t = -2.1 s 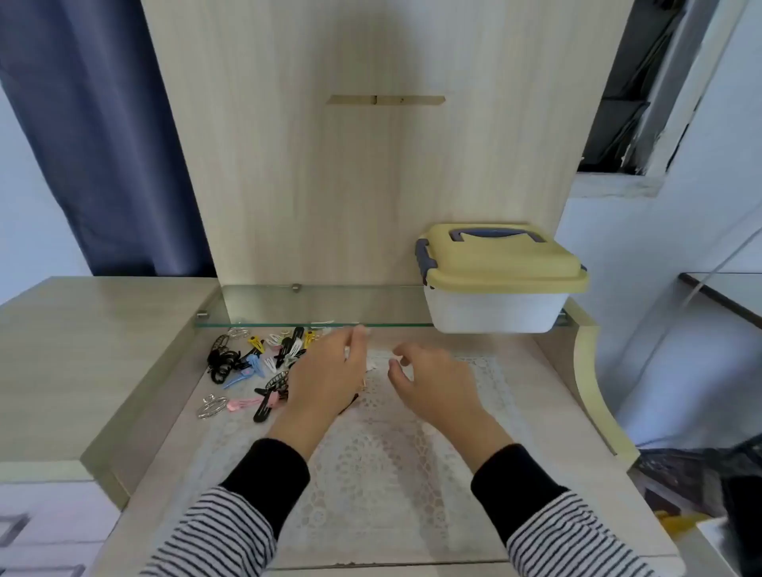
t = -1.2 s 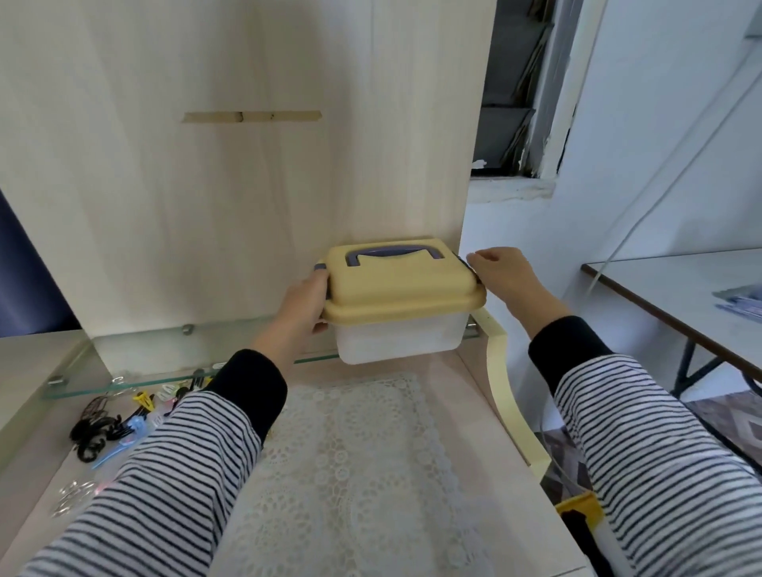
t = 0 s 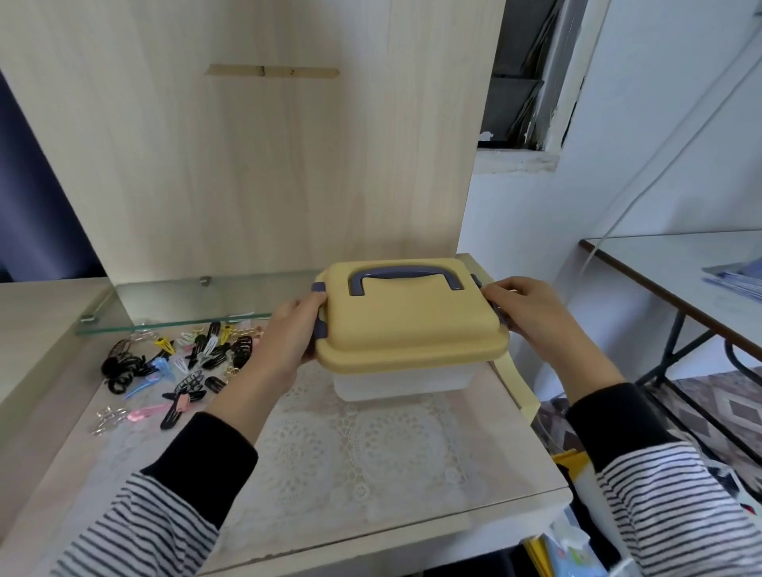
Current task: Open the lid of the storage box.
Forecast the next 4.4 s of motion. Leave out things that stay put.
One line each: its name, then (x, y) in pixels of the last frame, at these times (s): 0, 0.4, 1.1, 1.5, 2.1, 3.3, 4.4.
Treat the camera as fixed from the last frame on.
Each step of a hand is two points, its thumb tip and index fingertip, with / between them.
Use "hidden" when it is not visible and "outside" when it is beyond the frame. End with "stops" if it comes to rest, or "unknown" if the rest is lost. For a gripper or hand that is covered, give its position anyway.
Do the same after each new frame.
yellow box lid with blue handle: (408, 312) (407, 347) (408, 351) (406, 351) (406, 352) (408, 353) (408, 359)
white plastic storage box: (407, 378) (408, 412) (409, 418) (408, 418) (406, 419) (406, 420) (407, 428)
left hand: (321, 293)/(328, 301) (325, 330)/(332, 337) (322, 329)/(330, 361) (320, 330)/(326, 361) (307, 363)/(321, 379) (323, 330)/(326, 312) (323, 346)/(320, 331)
right hand: (481, 289)/(480, 296) (474, 321)/(474, 327) (475, 325)/(483, 345) (476, 323)/(484, 344) (474, 323)/(474, 344) (473, 342)/(458, 349) (480, 333)/(467, 341)

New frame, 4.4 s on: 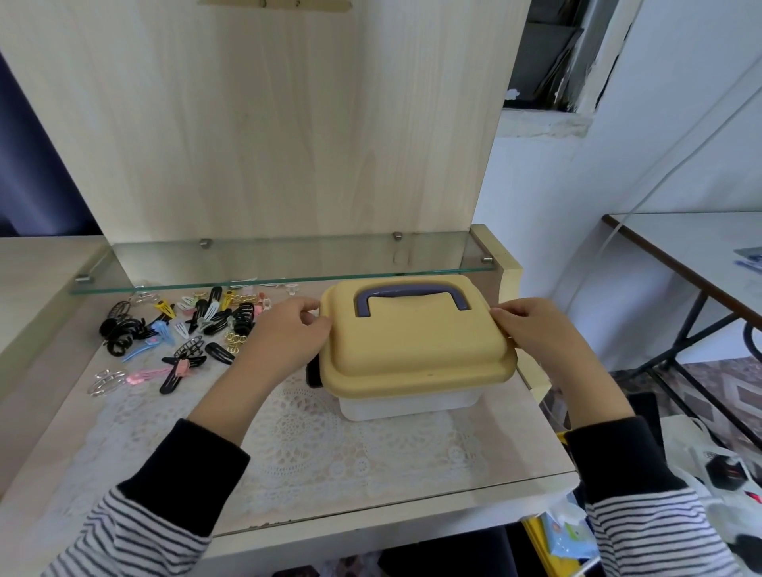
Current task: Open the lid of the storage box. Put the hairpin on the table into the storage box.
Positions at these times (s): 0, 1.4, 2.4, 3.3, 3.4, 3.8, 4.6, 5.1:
yellow box lid with blue handle: (416, 333) (412, 242) (407, 256) stops
white plastic storage box: (411, 402) (411, 402) (415, 349) stops
left hand: (326, 316)/(323, 299) (337, 235)/(335, 237) (350, 303)/(343, 281) (344, 285)/(338, 263) (353, 280)/(357, 260) (351, 275)/(335, 253) (203, 316)/(216, 296) (160, 389)/(167, 364)
right hand: (493, 309)/(479, 316) (480, 231)/(497, 232) (469, 237)/(472, 242) (473, 240)/(473, 243) (472, 241)/(472, 243) (477, 237)/(473, 258) (300, 235)/(301, 213) (208, 357)/(214, 349)

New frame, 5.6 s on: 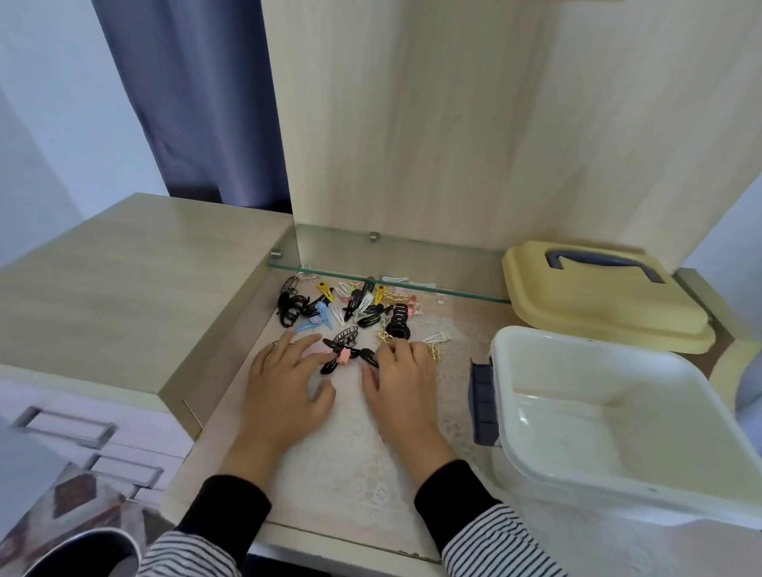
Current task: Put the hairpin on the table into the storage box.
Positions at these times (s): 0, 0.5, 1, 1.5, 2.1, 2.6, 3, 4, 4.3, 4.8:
black snap hair clip: (332, 364) (304, 369) (409, 274) (548, 392) (514, 450) (523, 455) (522, 444) stops
black snap hair clip: (369, 358) (401, 339) (453, 308) (570, 401) (549, 456) (535, 461) (533, 447) stops
black snap hair clip: (402, 376) (402, 376) (402, 376) (402, 376) (402, 376) (402, 376) hidden hidden hidden (394, 346)
long pink hair clip: (313, 355) (313, 355) (313, 355) (313, 355) (313, 355) (313, 355) (313, 355) (313, 355) (307, 362) (327, 335)
left hand: (324, 382)/(330, 363) (321, 357)/(325, 357) (390, 261)/(402, 250) (551, 362)/(560, 366) (530, 407)/(519, 409) (532, 405)/(525, 413) (567, 359)/(573, 361) (313, 376)/(317, 346) (310, 374)/(314, 360) (320, 329)/(320, 325)
right hand: (366, 364)/(379, 363) (387, 374)/(371, 362) (453, 277)/(439, 270) (572, 375)/(566, 378) (560, 424)/(546, 422) (552, 427)/(548, 431) (562, 381)/(559, 392) (385, 381)/(391, 361) (389, 390)/(389, 369) (380, 364)/(379, 356)

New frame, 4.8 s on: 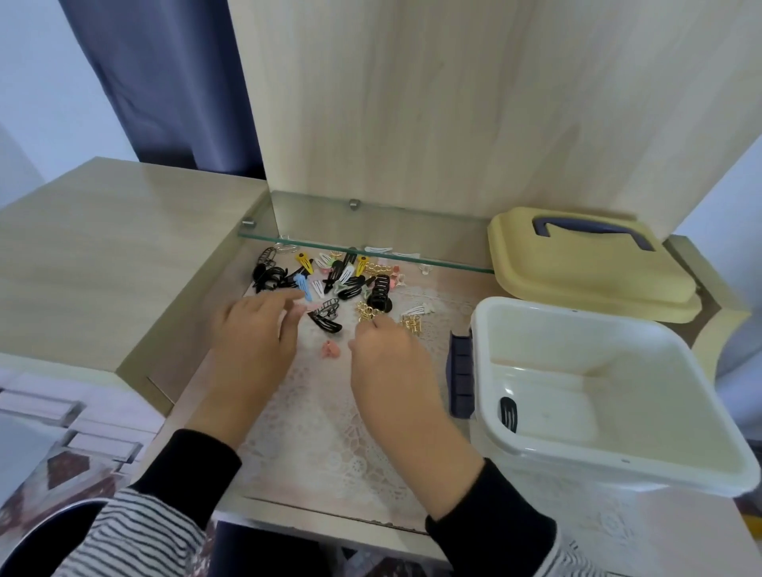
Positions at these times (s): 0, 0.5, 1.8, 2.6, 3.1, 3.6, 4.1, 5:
black snap hair clip: (374, 319) (557, 322) (619, 379) (558, 415) (528, 429) (524, 421) stops
long pink hair clip: (305, 308) (524, 301) (605, 442) stops
left hand: (296, 302)/(297, 298) (520, 281)/(531, 284) (611, 423)/(602, 412) (542, 307)/(546, 299) (523, 306)/(530, 299) (527, 276)/(525, 290) (340, 297)/(351, 293) (333, 347)/(333, 337)
right hand: (357, 337)/(356, 329) (556, 295)/(572, 312) (641, 355)/(620, 350) (565, 380)/(559, 394) (532, 392)/(527, 399) (532, 355)/(531, 367) (457, 261)/(449, 261) (363, 341)/(378, 321)

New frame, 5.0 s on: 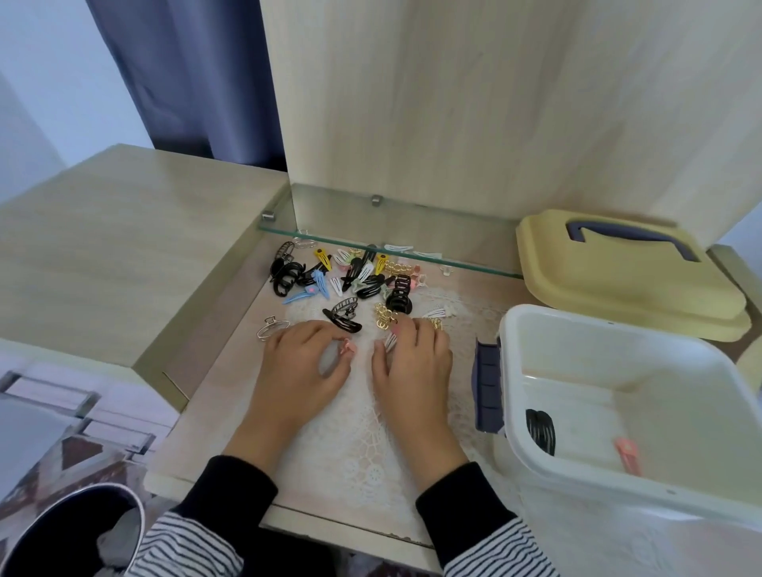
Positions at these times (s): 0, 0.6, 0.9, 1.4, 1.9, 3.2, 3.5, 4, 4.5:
small peach claw clip: (348, 347) (345, 341) (338, 321) (574, 299) hidden (525, 387) stops
white hair clip with pink end: (391, 340) (387, 341) (373, 335) (648, 308) (628, 444) (615, 454) stops
left hand: (349, 349)/(349, 338) (345, 346)/(348, 329) (341, 326)/(334, 316) (586, 306)/(582, 296) (539, 361)/(542, 376) (574, 313)/(596, 307) (414, 282)/(428, 265) (338, 331)/(345, 313) (350, 342)/(351, 328)
right hand: (381, 344)/(396, 323) (391, 356)/(391, 343) (374, 354)/(377, 311) (634, 294)/(632, 288) (616, 430)/(617, 426) (632, 331)/(621, 330) (550, 269)/(543, 237) (391, 333)/(395, 300) (390, 349)/(392, 318)

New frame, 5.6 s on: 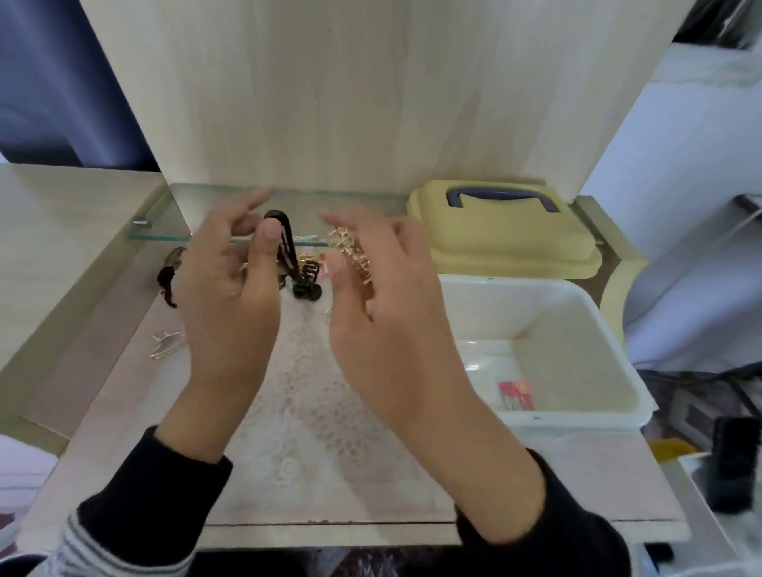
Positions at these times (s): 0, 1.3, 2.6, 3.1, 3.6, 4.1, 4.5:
black snap hair clip: (285, 244) (441, 402) (434, 391) stops
gold metal claw clip: (351, 252) (479, 347) (478, 353) stops
small gold claw clip: (346, 309) (346, 309) (346, 309) (346, 309) (346, 309) (319, 320) (315, 322)
left hand: (270, 216)/(268, 187) (436, 350)/(442, 358) (390, 304)/(408, 281) (251, 328)/(250, 301) (256, 334)/(247, 303) (280, 336)/(284, 315) (298, 335)/(300, 315)
right hand: (335, 251)/(317, 210) (484, 347)/(461, 331) (446, 269)/(431, 265) (279, 329)/(271, 297) (316, 339)/(334, 300) (321, 332)/(324, 301) (324, 333)/(317, 304)

